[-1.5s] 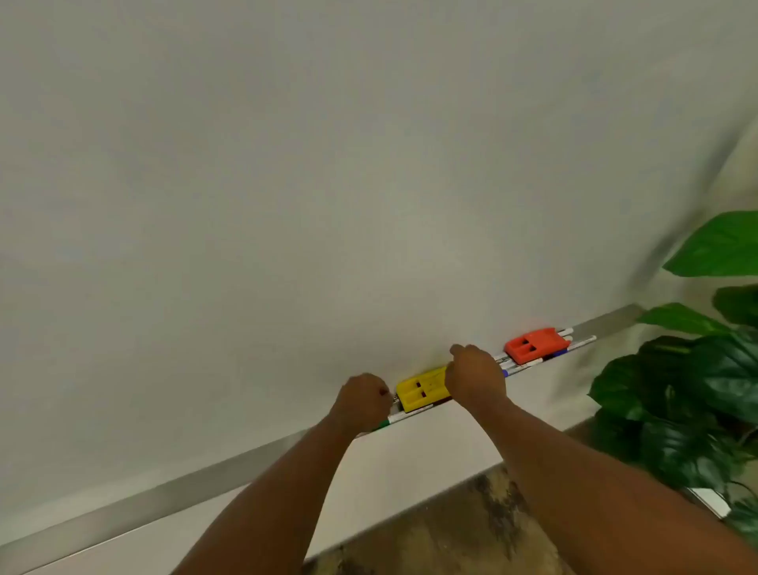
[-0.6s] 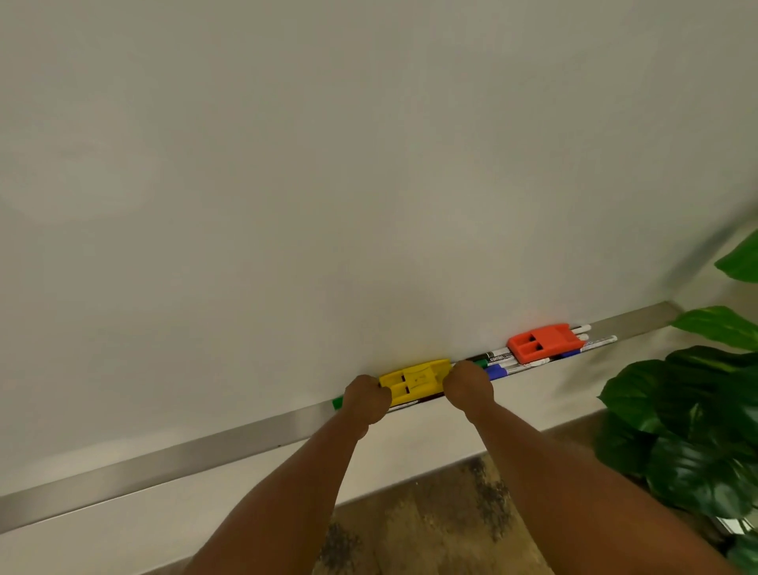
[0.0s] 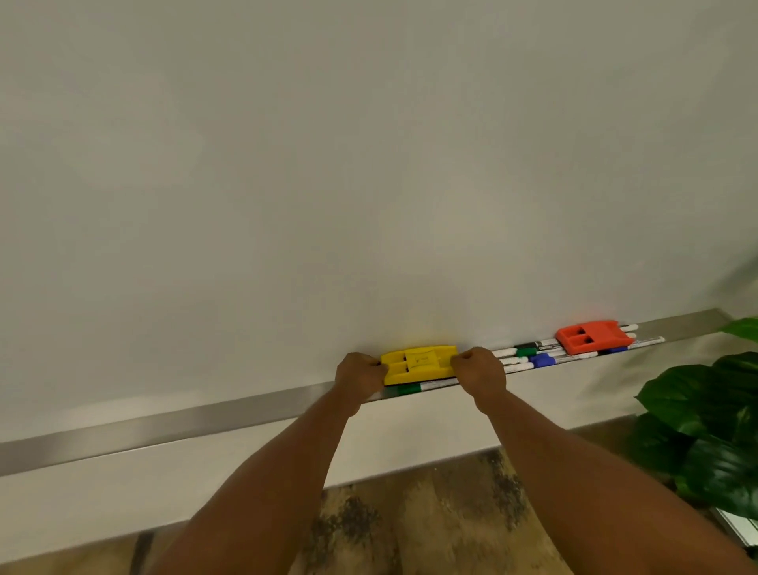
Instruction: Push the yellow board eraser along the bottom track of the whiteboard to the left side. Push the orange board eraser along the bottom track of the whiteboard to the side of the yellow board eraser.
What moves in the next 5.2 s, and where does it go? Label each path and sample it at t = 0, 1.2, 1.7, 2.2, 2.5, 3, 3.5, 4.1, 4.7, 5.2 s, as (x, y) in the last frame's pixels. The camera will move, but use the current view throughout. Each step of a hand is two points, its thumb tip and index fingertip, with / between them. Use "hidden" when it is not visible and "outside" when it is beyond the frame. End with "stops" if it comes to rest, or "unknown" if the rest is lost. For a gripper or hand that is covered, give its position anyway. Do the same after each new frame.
yellow board eraser: (419, 364) (20, 449) outside outside stops
orange board eraser: (593, 337) (593, 337) (593, 337) (593, 337) (593, 337) (593, 337) (593, 337) (593, 337) (577, 340) (564, 349)
left hand: (388, 372)/(385, 383) outside outside outside outside (90, 415)/(99, 438) (366, 375)/(372, 384) (555, 339)/(551, 347) (569, 339)/(564, 354) (551, 351)/(547, 360)
right hand: (457, 361)/(455, 370) (71, 443)/(64, 451) outside outside outside (135, 407)/(130, 414) (398, 364)/(390, 370) (583, 317)/(583, 311) (610, 333)/(619, 331) (608, 337)/(614, 344)

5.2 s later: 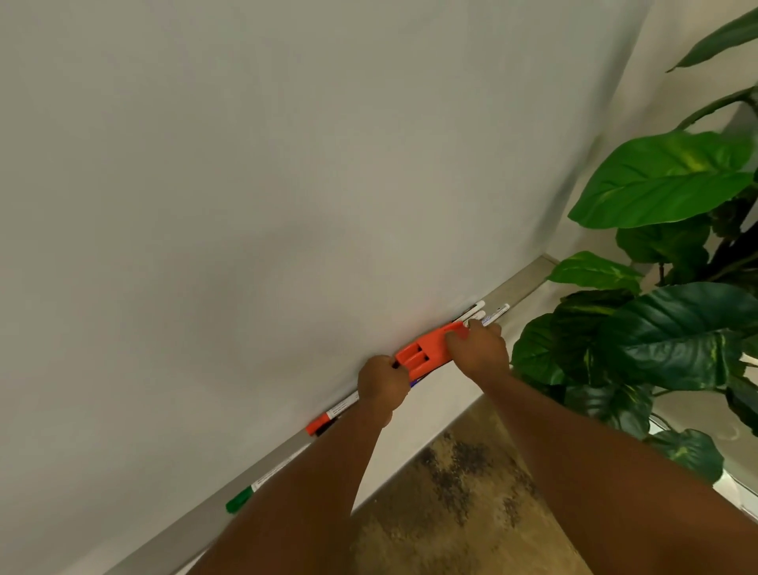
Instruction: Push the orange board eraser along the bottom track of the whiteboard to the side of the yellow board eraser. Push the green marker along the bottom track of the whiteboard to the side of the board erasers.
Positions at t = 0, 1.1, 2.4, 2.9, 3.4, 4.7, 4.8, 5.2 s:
orange board eraser: (429, 351) (145, 535) outside outside outside stops
green-capped white marker: (257, 487) (257, 487) (257, 487) (257, 487) (257, 487) (257, 487) (257, 487) (271, 472)
left hand: (407, 371)/(406, 382) outside outside outside outside (209, 532)/(215, 517) (225, 515)/(231, 509) (248, 497)/(260, 473)
right hand: (454, 334)/(465, 335) (146, 538)/(161, 536) outside outside outside (261, 490)/(253, 481) (284, 484)/(275, 476) (298, 483)/(296, 466)

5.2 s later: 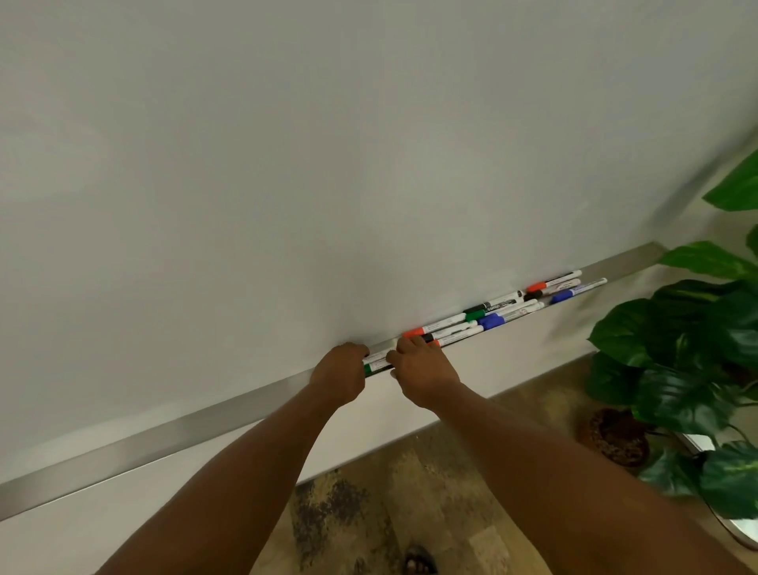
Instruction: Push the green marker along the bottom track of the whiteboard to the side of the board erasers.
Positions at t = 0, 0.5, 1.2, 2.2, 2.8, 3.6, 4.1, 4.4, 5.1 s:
green-capped white marker: (377, 356) (372, 358) (381, 349) (407, 340) (394, 345) (206, 413) (41, 489) outside outside
green-capped white marker: (384, 364) (383, 365) (460, 309) (486, 322) (473, 326) (291, 383) (149, 449) (97, 471) (40, 492)
green marker with black label: (491, 308) (491, 308) (491, 308) (491, 308) (468, 307) (267, 371) (120, 441) (67, 461) (34, 477)
left hand: (359, 367)/(368, 355) (351, 370)/(354, 359) (371, 357)/(370, 353) (398, 345)/(397, 341) (381, 353)/(381, 348) (191, 422)/(201, 417) (22, 507)/(51, 484) outside/(18, 488) outside
right hand: (397, 369)/(395, 358) (399, 364)/(390, 352) (485, 317)/(468, 302) (503, 311)/(489, 300) (484, 312)/(469, 302) (293, 376)/(276, 367) (146, 444)/(134, 431) (98, 462)/(82, 448) (62, 475)/(50, 470)

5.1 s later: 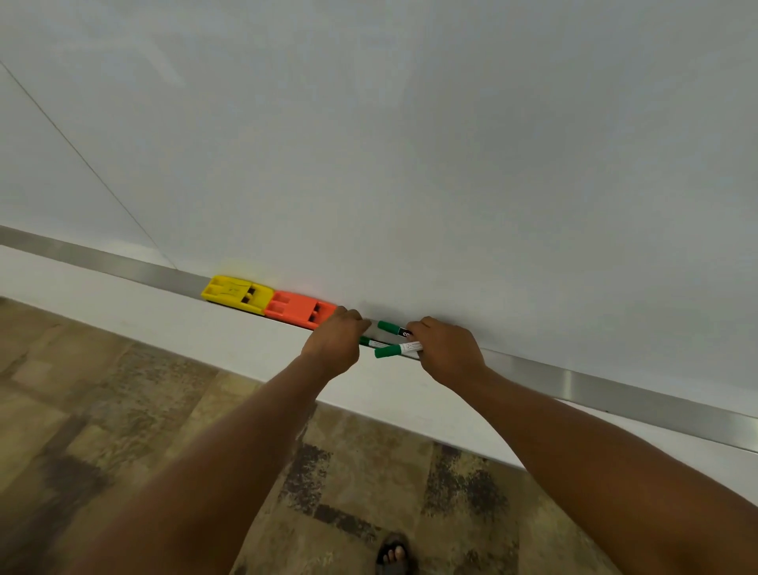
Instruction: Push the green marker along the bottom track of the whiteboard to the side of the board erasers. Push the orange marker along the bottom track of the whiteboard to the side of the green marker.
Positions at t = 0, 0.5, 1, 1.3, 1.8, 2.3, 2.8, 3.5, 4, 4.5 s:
green-capped white marker: (409, 347) (382, 343) (381, 336) (387, 314) (387, 329) (380, 330) (399, 335) stops
green marker with black label: (406, 333) (381, 334) (399, 342) (410, 346) stops
left hand: (347, 335)/(368, 317) (326, 338)/(344, 316) (333, 328)/(346, 316) (365, 314)/(365, 292) (354, 336)/(364, 334) (360, 330)/(370, 327) (352, 331)/(367, 318) (420, 329)/(421, 338) (598, 371)/(590, 379) outside
right hand: (420, 344)/(410, 334) (396, 340)/(387, 336) (377, 342)/(383, 319) (394, 328)/(390, 309) (412, 354)/(406, 347) (406, 352)/(400, 343) (410, 354)/(401, 338) (490, 359)/(483, 352) (666, 401)/(669, 408) outside

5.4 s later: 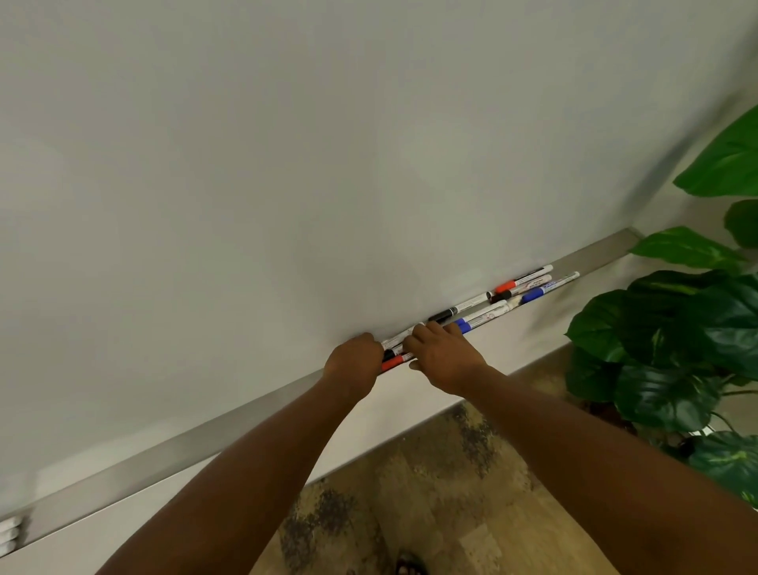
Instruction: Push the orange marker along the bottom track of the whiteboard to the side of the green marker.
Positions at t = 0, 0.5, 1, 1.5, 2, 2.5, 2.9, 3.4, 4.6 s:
orange-capped white marker: (398, 339) (381, 348) (361, 355) (391, 342) (423, 329) (439, 324) (439, 330) (443, 328) (444, 326)
orange-capped white marker: (405, 358) (402, 360) (402, 345) (502, 298) (514, 292) (520, 294) (524, 296) (524, 299) (552, 272)
left hand: (375, 365)/(375, 351) (353, 370)/(354, 360) (339, 371)/(335, 368) (369, 359)/(361, 357) (403, 342)/(397, 338) (421, 336)/(414, 330) (419, 339)/(413, 334) (425, 337)/(420, 331) (427, 334)/(420, 332)
right hand: (413, 362)/(412, 346) (408, 361)/(407, 348) (423, 348)/(403, 340) (507, 297)/(500, 292) (524, 292)/(515, 287) (531, 292)/(511, 281) (532, 293)/(509, 280) (528, 295)/(502, 283) (526, 274)/(563, 275)

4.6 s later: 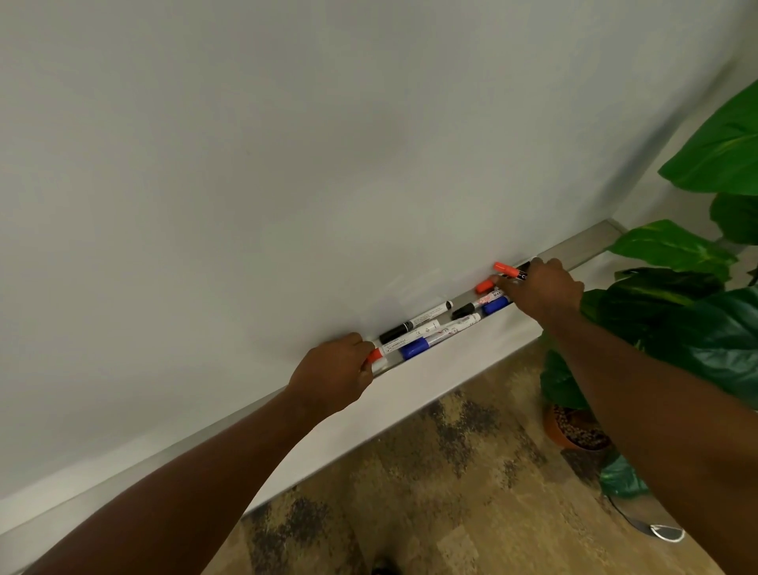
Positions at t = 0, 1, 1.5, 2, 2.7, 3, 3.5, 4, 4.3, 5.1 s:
orange-capped white marker: (402, 341) (400, 343) (410, 339) (483, 304) (503, 310) (502, 311) (480, 320) (318, 393) (183, 444) outside
orange-capped white marker: (522, 275) (525, 269) (529, 261) (528, 269) (544, 263) (548, 258) (553, 269) (421, 328) (288, 375) (56, 531)
orange marker with black label: (501, 279) (485, 290) (485, 290) (485, 290) (495, 281) (494, 276) (485, 276) (350, 326) (219, 380) outside
left hand: (377, 358)/(371, 353) (372, 362)/(370, 355) (382, 358)/(382, 346) (456, 321)/(448, 312) (474, 311)/(470, 293) (473, 312)/(470, 293) (438, 324)/(440, 309) (272, 410)/(279, 390) (124, 469)/(135, 450) outside
right hand: (495, 278)/(535, 278) (498, 275)/(530, 259) (514, 267)/(531, 257) (517, 273)/(525, 283) (522, 265)/(528, 278) (518, 254)/(527, 264) (522, 264)/(522, 266) (390, 310)/(393, 323) (252, 361)/(258, 374) (8, 543)/(10, 545)

